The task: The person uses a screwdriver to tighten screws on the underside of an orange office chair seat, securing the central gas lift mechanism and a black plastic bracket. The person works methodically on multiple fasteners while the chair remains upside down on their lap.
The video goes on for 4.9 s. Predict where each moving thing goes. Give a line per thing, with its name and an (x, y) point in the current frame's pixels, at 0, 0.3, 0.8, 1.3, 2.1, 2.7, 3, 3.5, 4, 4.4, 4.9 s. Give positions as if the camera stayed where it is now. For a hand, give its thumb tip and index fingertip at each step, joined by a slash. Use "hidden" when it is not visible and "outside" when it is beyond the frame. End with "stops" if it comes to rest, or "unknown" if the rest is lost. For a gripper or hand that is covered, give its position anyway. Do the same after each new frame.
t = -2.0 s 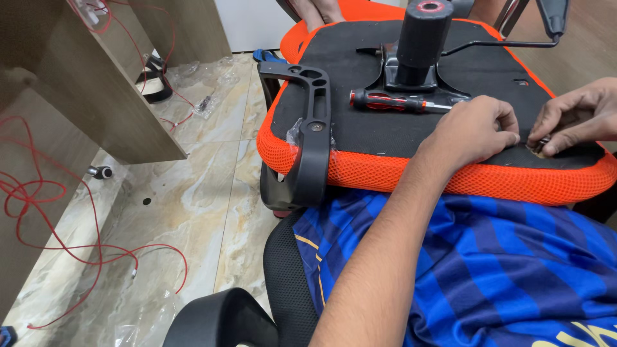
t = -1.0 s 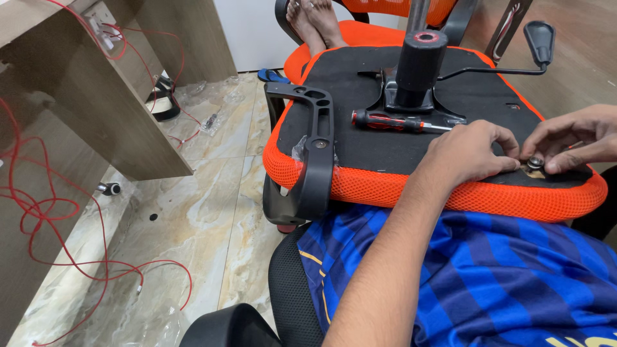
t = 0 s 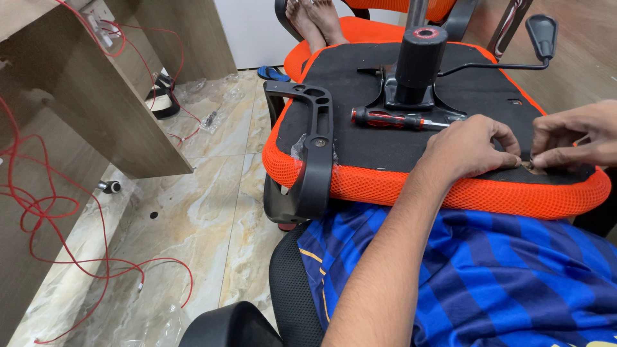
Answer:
red and black screwdriver: (409, 120) (409, 120) (409, 120) (409, 120) (409, 120) (409, 120) (409, 120) (409, 120) (409, 120) (371, 117) (543, 61)
left hand: (518, 169)/(513, 156) (516, 168)/(512, 156) (515, 164)/(511, 154) (511, 154)/(509, 147) (502, 122)/(499, 120) (501, 124)/(499, 121) (500, 123)/(498, 122) (496, 123)/(494, 121) (467, 105)/(465, 106) (417, 81)/(416, 86) (498, 115)/(487, 118)
right hand: (539, 165)/(537, 157) (542, 170)/(527, 151) (541, 167)/(531, 151) (535, 171)/(519, 157) (541, 168)/(523, 145) (538, 165)/(534, 152) (547, 165)/(534, 152) (545, 170)/(531, 155) (504, 131)/(496, 114) (435, 129)/(425, 117) (574, 52)/(531, 76)

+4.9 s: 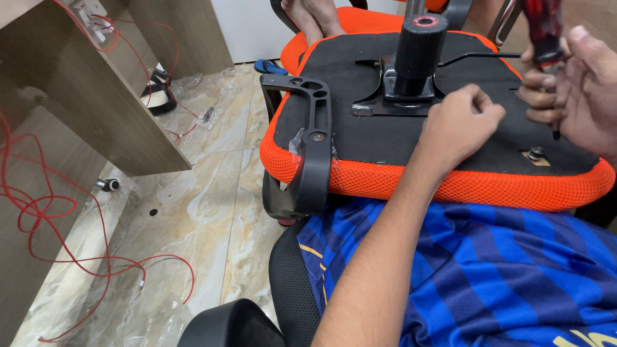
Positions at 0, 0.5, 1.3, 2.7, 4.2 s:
red and black screwdriver: (548, 48) (596, 48) (593, 58) (601, 64) (525, 64)
left hand: (500, 106)/(489, 110) (536, 154)/(523, 140) (564, 155)/(527, 143) (560, 147)/(551, 134) (559, 145)/(537, 139)
right hand: (579, 40)/(534, 65) (616, 53)/(584, 75) (605, 60)/(580, 71) (612, 54)/(602, 51) (544, 65)/(511, 59)

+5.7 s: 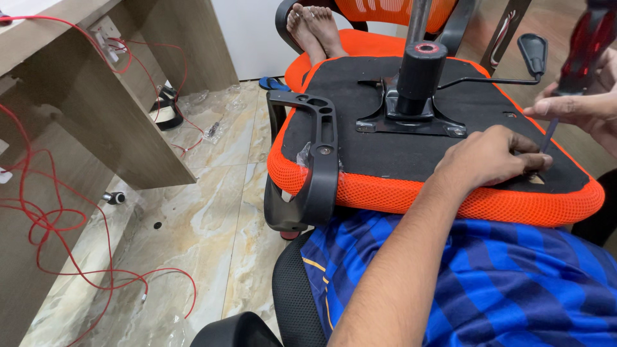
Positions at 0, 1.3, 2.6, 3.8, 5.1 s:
red and black screwdriver: (573, 79) (575, 83) (584, 79) (555, 76) (590, 79)
right hand: (547, 107)/(555, 82) (581, 80)/(558, 73) (548, 91)/(554, 77) (554, 93)/(543, 83) (568, 78)/(558, 67)

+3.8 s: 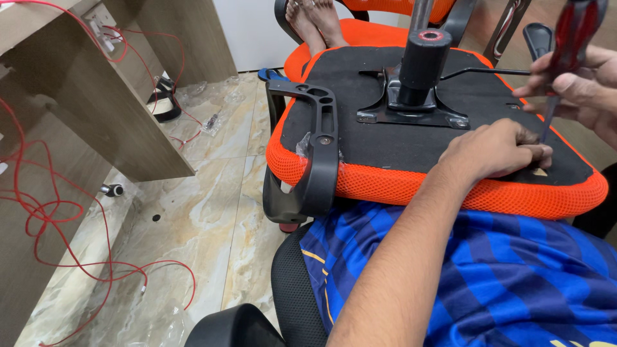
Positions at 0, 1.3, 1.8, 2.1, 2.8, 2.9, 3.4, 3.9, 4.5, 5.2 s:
red and black screwdriver: (563, 66) (598, 69) (597, 68) (579, 76) (580, 72) (563, 75) (563, 78) (569, 78) (572, 82) (561, 77)
right hand: (561, 83)/(550, 73) (575, 68)/(565, 57) (569, 72)/(561, 59) (576, 76)/(567, 61) (555, 95)/(556, 74) (568, 87)/(560, 68) (567, 88)/(557, 68) (568, 79)/(550, 66) (610, 39)/(559, 36) (562, 21)/(556, 41)

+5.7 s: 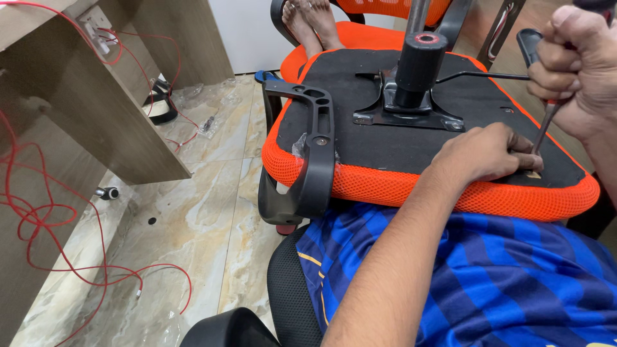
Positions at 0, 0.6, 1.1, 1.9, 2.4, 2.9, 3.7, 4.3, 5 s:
red and black screwdriver: (561, 85) (561, 83) (569, 84) (573, 87) (559, 86) (577, 84) (576, 75) (530, 95) (414, 93)
left hand: (544, 166)/(533, 157) (541, 164)/(535, 158) (541, 165)/(534, 159) (540, 164)/(537, 160) (537, 167)/(534, 158) (539, 166)/(534, 160) (538, 160)/(532, 151) (442, 109)/(438, 89) (403, 123)/(369, 77)
right hand: (563, 18)/(562, 45) (601, 9)/(590, 42) (572, 10)/(578, 43) (582, 13)/(593, 47) (578, 9)/(574, 32) (580, 12)/(588, 37) (534, 32)/(551, 49) (471, 85)/(476, 84) (395, 112)/(401, 113)

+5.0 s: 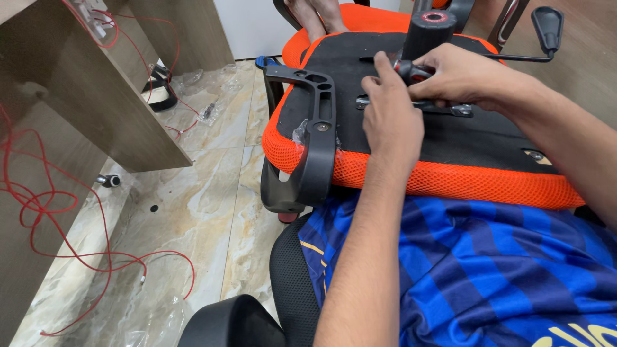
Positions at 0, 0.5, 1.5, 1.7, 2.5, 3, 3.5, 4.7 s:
red and black screwdriver: (424, 75) (380, 82) (380, 86) (379, 85) stops
left hand: (411, 107)/(377, 57) (361, 89)/(350, 74) (360, 102)/(355, 76) (363, 101)/(354, 76) (360, 98)/(351, 77) (354, 97)/(347, 77) (354, 97)/(345, 74) (353, 99)/(344, 96)
right hand: (403, 95)/(410, 96) (371, 100)/(371, 83) (372, 103)/(371, 87) (368, 99)/(376, 90) (362, 97)/(376, 90) (364, 100)/(374, 89) (361, 98)/(377, 91) (363, 97)/(371, 83)

